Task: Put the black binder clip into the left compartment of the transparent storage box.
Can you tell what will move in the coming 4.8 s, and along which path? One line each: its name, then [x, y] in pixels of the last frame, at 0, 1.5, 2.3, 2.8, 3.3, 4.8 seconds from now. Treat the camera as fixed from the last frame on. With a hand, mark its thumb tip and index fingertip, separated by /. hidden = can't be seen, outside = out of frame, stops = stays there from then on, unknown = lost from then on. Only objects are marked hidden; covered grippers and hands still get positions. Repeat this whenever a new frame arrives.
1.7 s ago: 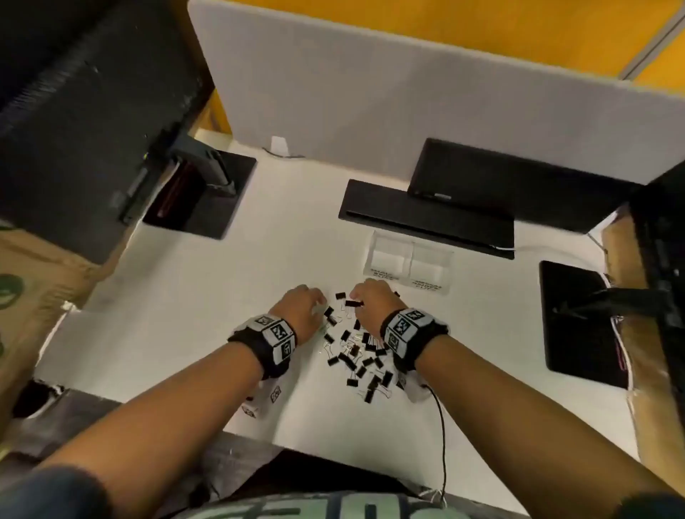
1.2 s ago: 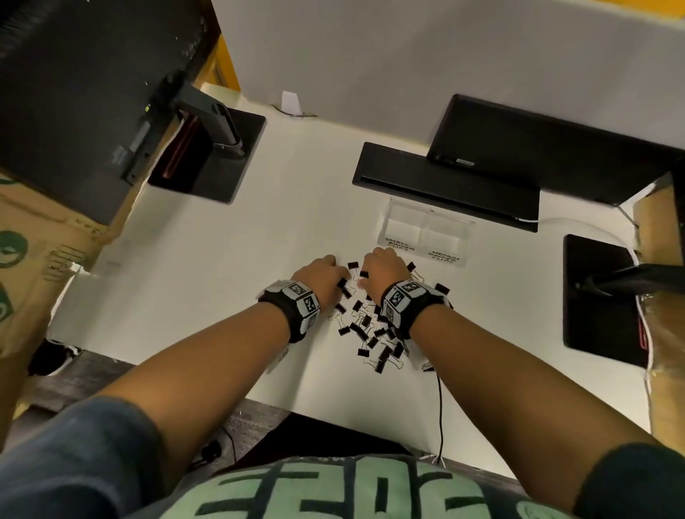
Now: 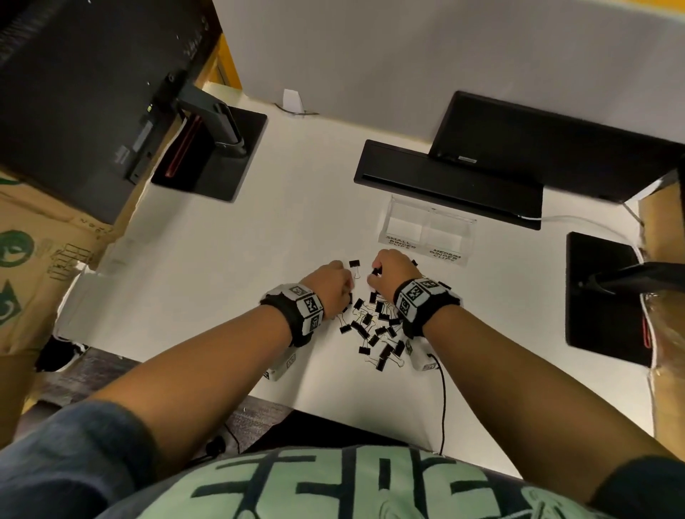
small black binder clip: [377, 272] [401, 270] [388, 293] [398, 285] [430, 217] hidden
left hand: [344, 290]/[348, 288] [405, 220]/[405, 218] [376, 295]/[373, 286] [366, 300]/[366, 293] [373, 294]/[390, 277] [367, 292]/[370, 285]
right hand: [372, 273]/[377, 266] [396, 274]/[401, 266] [380, 299]/[385, 289] [390, 288]/[390, 283] [417, 216]/[415, 212] [408, 288]/[398, 280]

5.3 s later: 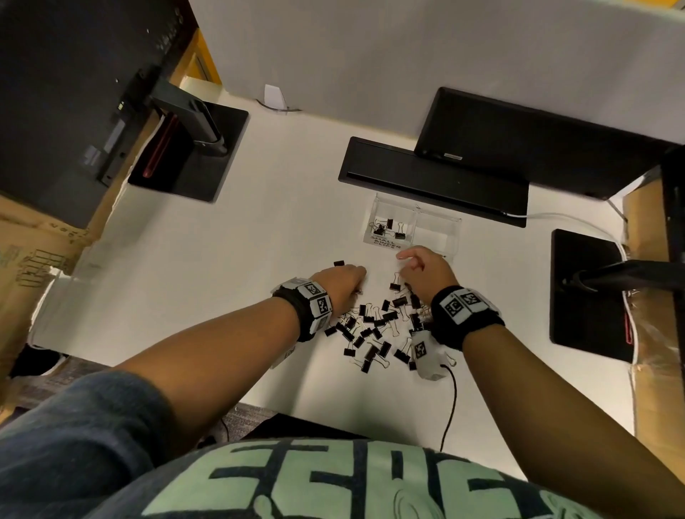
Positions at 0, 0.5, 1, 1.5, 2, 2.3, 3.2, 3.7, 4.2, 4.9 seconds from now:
small black binder clip: [395, 287] [395, 286] [408, 276] [405, 213] hidden hidden hidden hidden hidden hidden
small black binder clip: hidden hidden hidden hidden hidden hidden [367, 283] [372, 284] [397, 301] hidden
left hand: [353, 291]/[354, 286] [386, 220]/[386, 217] [345, 219]/[357, 216] [336, 269]/[338, 268] [319, 287]/[322, 283] [315, 295]/[327, 299] [324, 304]/[329, 302] [358, 231]/[366, 212] [387, 225]/[397, 198] [345, 327]/[352, 317]
right hand: [408, 268]/[398, 263] [394, 288]/[394, 282] [399, 275]/[396, 270] [397, 210]/[395, 205] [366, 285]/[358, 276] [362, 311]/[357, 299] [408, 215]/[399, 209] [370, 287]/[371, 276] [404, 286]/[393, 283] [368, 325]/[372, 316]

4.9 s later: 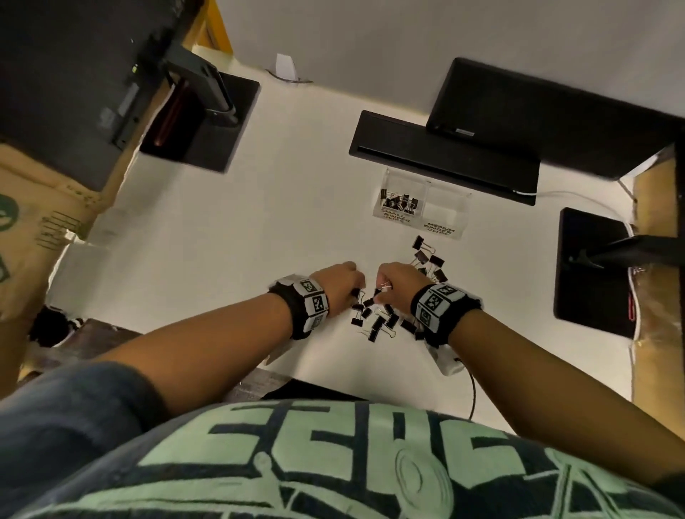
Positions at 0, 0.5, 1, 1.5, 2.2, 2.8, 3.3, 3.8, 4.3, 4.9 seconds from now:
left hand: [353, 297]/[360, 288] [352, 281]/[355, 276] [343, 274]/[351, 275] [344, 291]/[350, 288] [345, 280]/[355, 276] [388, 193]/[392, 193] [396, 196]/[411, 186] [370, 290]/[377, 278] [366, 276]/[366, 274] [356, 232]/[369, 244]
right hand: [376, 296]/[381, 287] [394, 220]/[403, 217] [410, 189]/[406, 175] [368, 313]/[363, 298] [393, 246]/[396, 238] [424, 201]/[414, 203] [405, 282]/[398, 275] [400, 282]/[396, 281] [417, 261]/[412, 254] [382, 291]/[403, 296]

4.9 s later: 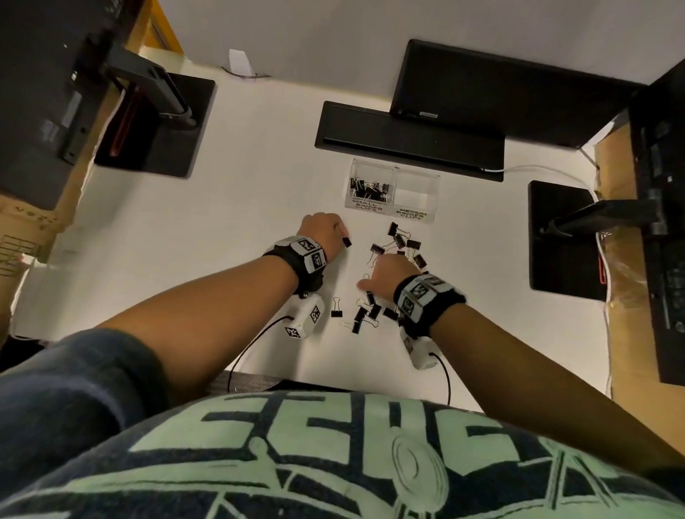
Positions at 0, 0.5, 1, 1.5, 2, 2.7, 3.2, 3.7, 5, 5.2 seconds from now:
small black binder clip: [347, 242] [348, 245] [339, 235] [366, 183] hidden hidden hidden hidden hidden hidden
left hand: [328, 226]/[343, 236] [350, 249]/[342, 233] [342, 237]/[336, 233] [368, 187]/[365, 181] [364, 208]/[372, 194] [333, 313]/[339, 305] [322, 270]/[318, 268] [297, 268]/[293, 281] [331, 258]/[324, 260] [345, 259]/[337, 261]
right hand: [361, 282]/[381, 285] [369, 256]/[380, 263] [379, 175]/[377, 165] [380, 248]/[366, 249] [380, 306]/[363, 301] [353, 333]/[348, 321] [358, 311]/[358, 307] [418, 254]/[408, 253] [446, 273]/[441, 277] [421, 294]/[426, 293]

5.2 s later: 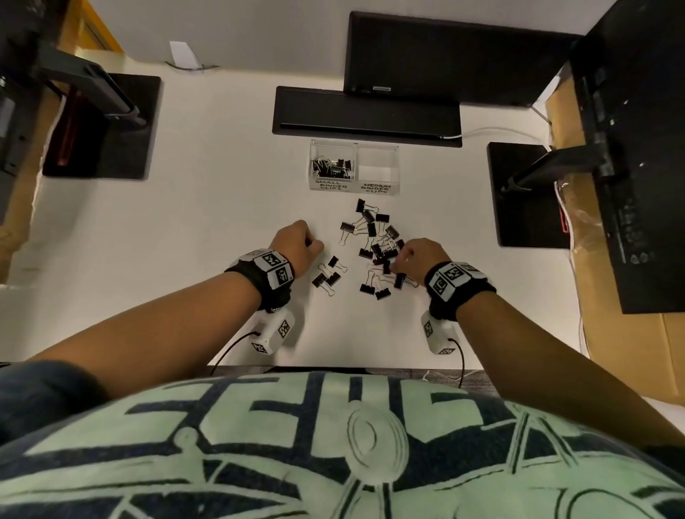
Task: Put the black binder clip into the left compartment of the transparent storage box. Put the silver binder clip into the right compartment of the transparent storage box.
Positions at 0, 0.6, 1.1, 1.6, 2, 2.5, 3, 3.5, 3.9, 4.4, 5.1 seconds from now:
medium black binder clip: hidden hidden hidden hidden hidden hidden hidden [419, 230] [391, 231] [398, 221] [371, 160]
left hand: [315, 240]/[308, 243] [332, 175]/[331, 183] [334, 146]/[336, 143] [317, 212]/[324, 208] [332, 266]/[336, 254] [326, 206]/[326, 203] [327, 161]/[329, 159] [342, 224]/[353, 216] [337, 230]/[339, 224] [338, 235]/[336, 239] [351, 249]/[341, 241]
right hand: [394, 265]/[400, 263] [366, 265]/[369, 257] [404, 192]/[395, 192] [343, 147]/[330, 146] [344, 158]/[335, 160] [348, 262]/[349, 248] [367, 250]/[361, 242] [420, 226]/[407, 222] [388, 235]/[394, 226] [381, 228]/[388, 219] [380, 156]/[373, 144]

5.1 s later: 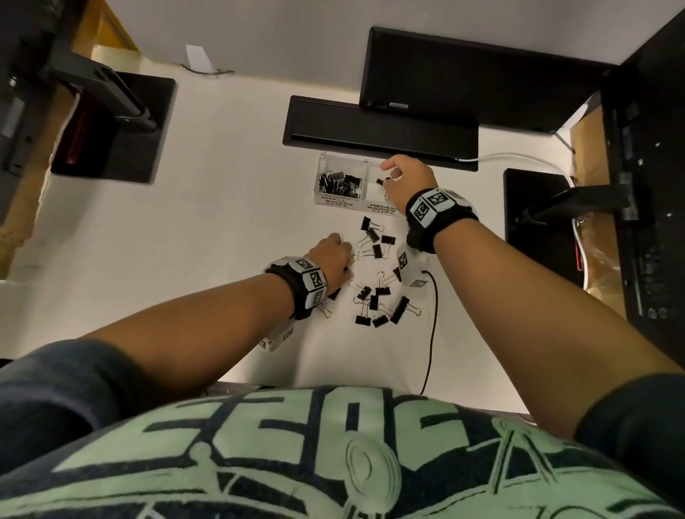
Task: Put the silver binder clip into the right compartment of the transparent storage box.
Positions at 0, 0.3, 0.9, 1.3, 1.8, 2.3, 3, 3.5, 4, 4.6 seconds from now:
medium black binder clip: [381, 181] [382, 195] [382, 195] hidden hidden hidden hidden hidden hidden hidden
medium black binder clip: [378, 250] [378, 250] [380, 250] [386, 251] [412, 208] [390, 188] stops
medium black binder clip: hidden hidden hidden hidden hidden hidden hidden [364, 246] [353, 253] [346, 255]
medium black binder clip: hidden hidden hidden hidden hidden hidden hidden [397, 263] [389, 274] [377, 279]
left hand: [352, 271]/[343, 261] [354, 274]/[340, 251] [357, 248]/[354, 247] [386, 178]/[386, 185] [379, 176]/[385, 172] [351, 239]/[361, 244] [385, 208]/[393, 205] [350, 246]/[363, 235] [343, 256]/[353, 241] [333, 249]/[344, 238]
right hand: [390, 179]/[383, 165] [382, 223]/[378, 229] [375, 255]/[377, 242] [389, 242]/[387, 247] [420, 205]/[410, 210] [397, 201]/[390, 216] [387, 255]/[387, 253] [391, 257]/[383, 260] [383, 278]/[383, 273] [375, 290]/[374, 272]

